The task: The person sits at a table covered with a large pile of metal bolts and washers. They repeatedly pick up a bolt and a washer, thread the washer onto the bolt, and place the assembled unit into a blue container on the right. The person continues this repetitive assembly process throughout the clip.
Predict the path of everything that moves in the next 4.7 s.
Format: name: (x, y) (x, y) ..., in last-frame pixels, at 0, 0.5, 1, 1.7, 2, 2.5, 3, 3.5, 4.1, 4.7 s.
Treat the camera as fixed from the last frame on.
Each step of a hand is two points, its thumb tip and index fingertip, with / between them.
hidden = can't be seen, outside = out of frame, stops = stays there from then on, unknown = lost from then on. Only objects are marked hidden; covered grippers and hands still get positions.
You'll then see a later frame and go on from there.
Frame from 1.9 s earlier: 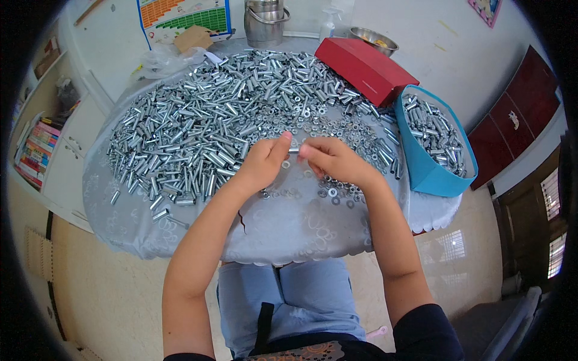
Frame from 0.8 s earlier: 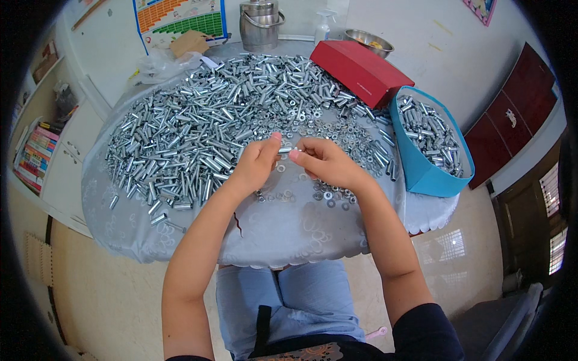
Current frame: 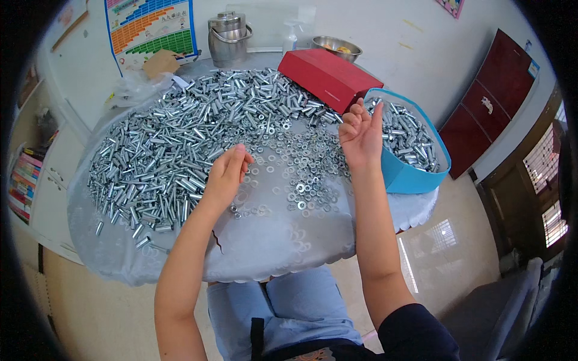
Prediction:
silver metal sleeve: hidden hidden hidden hidden hidden hidden hidden (322, 144) (276, 165) (268, 179)
left hand: (240, 145)/(250, 164) (243, 151)/(247, 164) (247, 156)/(246, 166) (243, 152)/(244, 162) (247, 153)/(247, 162) (249, 156)/(246, 161) (247, 156)/(243, 160) (237, 181)/(229, 183) (218, 211)/(210, 207) (231, 155)/(228, 161)
right hand: (379, 102)/(361, 102) (337, 109)/(332, 114) (333, 114)/(329, 116) (350, 164)/(340, 155) (351, 162)/(342, 154) (349, 159)/(344, 154) (348, 158)/(346, 153) (317, 149)/(313, 134) (279, 160)/(271, 146) (271, 172)/(259, 156)

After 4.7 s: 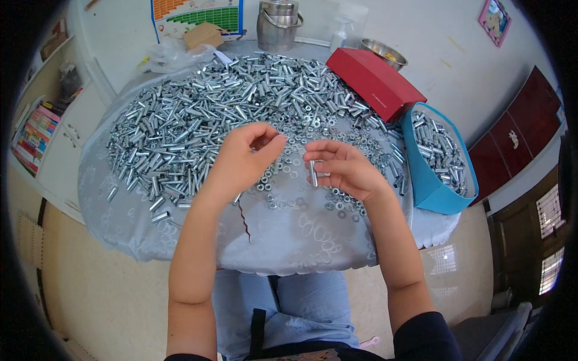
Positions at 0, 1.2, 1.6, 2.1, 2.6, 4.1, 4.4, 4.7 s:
silver metal sleeve: (313, 173) (327, 143) (306, 155) (282, 140) (286, 144) (294, 158) stops
flat metal washer: hidden (300, 203) (300, 203) (300, 203) (302, 204) (307, 152) stops
left hand: (284, 141)/(277, 147) (304, 146)/(310, 159) (299, 131)/(316, 161) (284, 125)/(289, 144) (290, 130)/(288, 151) (301, 144)/(292, 166) stops
right hand: (319, 166)/(308, 147) (321, 147)/(334, 117) (299, 165)/(299, 144) (313, 196)/(307, 182) (306, 204)/(304, 197) (311, 160)/(314, 149) stops

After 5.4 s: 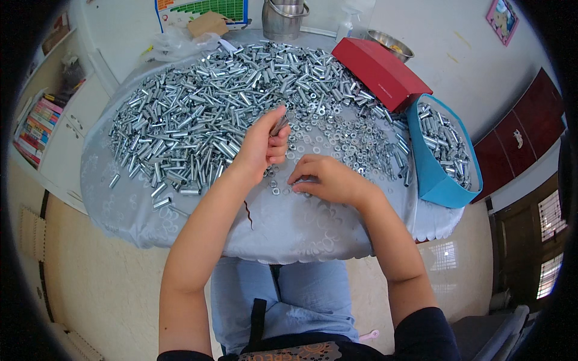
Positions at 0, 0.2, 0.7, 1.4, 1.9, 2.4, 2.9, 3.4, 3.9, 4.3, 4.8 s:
silver metal sleeve: (278, 126) (285, 131) (295, 143) (295, 140) (279, 126) (281, 127) (296, 139) (298, 138) (301, 145) (301, 147) (301, 149)
silver threaded bolt: (282, 123) (289, 128) (300, 141) (301, 138) (282, 124) (286, 125) (300, 138) (302, 137) (304, 145) (305, 147) (307, 149)
flat metal washer: (284, 120) (292, 126) (303, 139) (305, 135) (286, 122) (288, 123) (302, 137) (305, 136) hidden hidden hidden
small metal lock washer: (293, 186) (296, 181) (313, 139) (310, 135) hidden hidden hidden hidden hidden hidden hidden
small metal nut: (275, 190) (275, 190) (275, 190) (275, 190) (274, 191) (313, 138) (314, 133) (311, 134) (310, 144) (312, 146) (314, 149)
left hand: (280, 106)/(276, 136) (287, 115)/(282, 142) (299, 129)/(291, 152) (298, 126)/(287, 150) (280, 113)/(274, 136) (282, 113)/(276, 137) (296, 128)/(288, 150) (297, 126)/(288, 149) (303, 129)/(297, 156) (306, 133)/(297, 161) (307, 134)/(297, 162)
right hand: (300, 192)/(294, 182) (303, 180)/(299, 172) (317, 138)/(315, 133) (311, 141)/(310, 137) (285, 199)/(276, 192) (315, 145)/(315, 134) (315, 142)/(316, 128) (315, 143)/(314, 130) (313, 148)/(321, 158) (312, 154)/(325, 176) (311, 155)/(322, 172)

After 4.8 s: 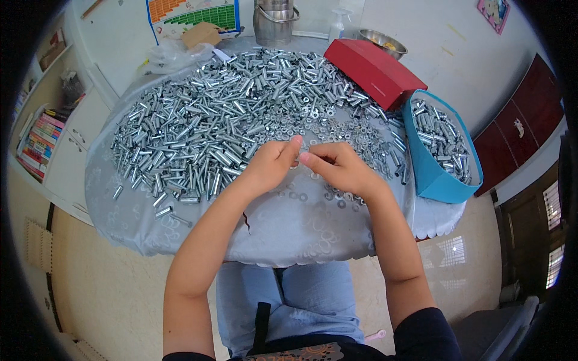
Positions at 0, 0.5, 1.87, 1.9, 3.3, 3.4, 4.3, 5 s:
left hand: (299, 138)/(292, 166) (295, 138)/(290, 162) (295, 138)/(288, 163) (294, 136)/(287, 161) (296, 139)/(283, 156) (294, 139)/(283, 157) (291, 131)/(283, 147) (198, 135)/(202, 137)
right hand: (303, 159)/(316, 174) (304, 157)/(311, 162) (302, 163)/(313, 168) (301, 165)/(313, 168) (301, 153)/(304, 168) (300, 154)/(304, 165) (376, 105)/(372, 111) (351, 114)/(348, 118)

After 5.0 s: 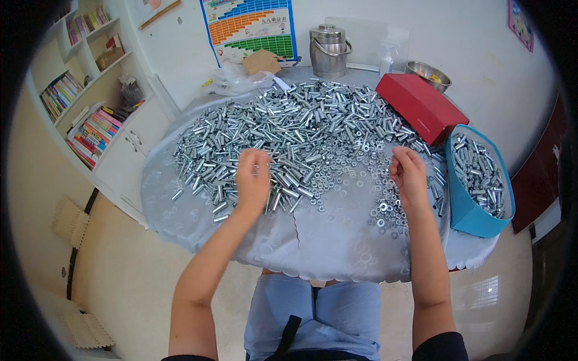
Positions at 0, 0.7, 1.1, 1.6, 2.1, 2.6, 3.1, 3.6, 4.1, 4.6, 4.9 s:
silver bolt with sleeve: hidden hidden hidden hidden hidden hidden (367, 161) (369, 166) (357, 166) (335, 155) (330, 152)
left hand: (264, 157)/(266, 159) (235, 152)/(232, 149) (249, 153)/(247, 148) (253, 152)/(252, 140) (247, 142)/(247, 136) (246, 119)/(245, 115) (357, 151)/(359, 147) (358, 159)/(364, 170) (349, 150)/(340, 177) (328, 144)/(324, 169) (321, 142)/(317, 168)
right hand: (397, 149)/(395, 153) (385, 153)/(383, 158) (382, 156)/(379, 161) (380, 156)/(378, 163) (381, 155)/(378, 162) (377, 158)/(375, 163) (366, 167)/(368, 155) (384, 155)/(382, 154) (372, 161)/(370, 160) (375, 195)/(373, 187) (353, 223)/(349, 212)

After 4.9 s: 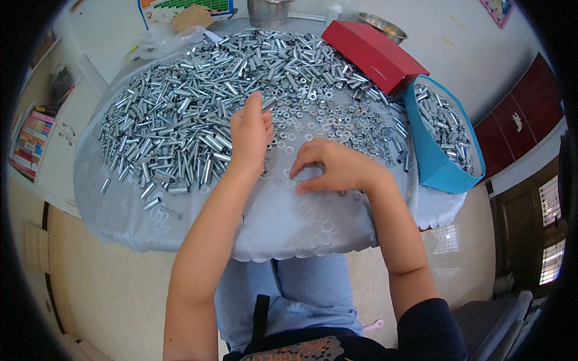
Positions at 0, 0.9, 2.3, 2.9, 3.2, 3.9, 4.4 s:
left hand: (256, 92)/(253, 123) (260, 94)/(259, 117) (259, 94)/(264, 125) stops
right hand: (305, 187)/(299, 174) (306, 187)/(310, 176) (309, 185)/(309, 175) (309, 182)/(312, 173) (310, 180)/(310, 173) (310, 183)/(309, 172) (310, 180)/(314, 170)

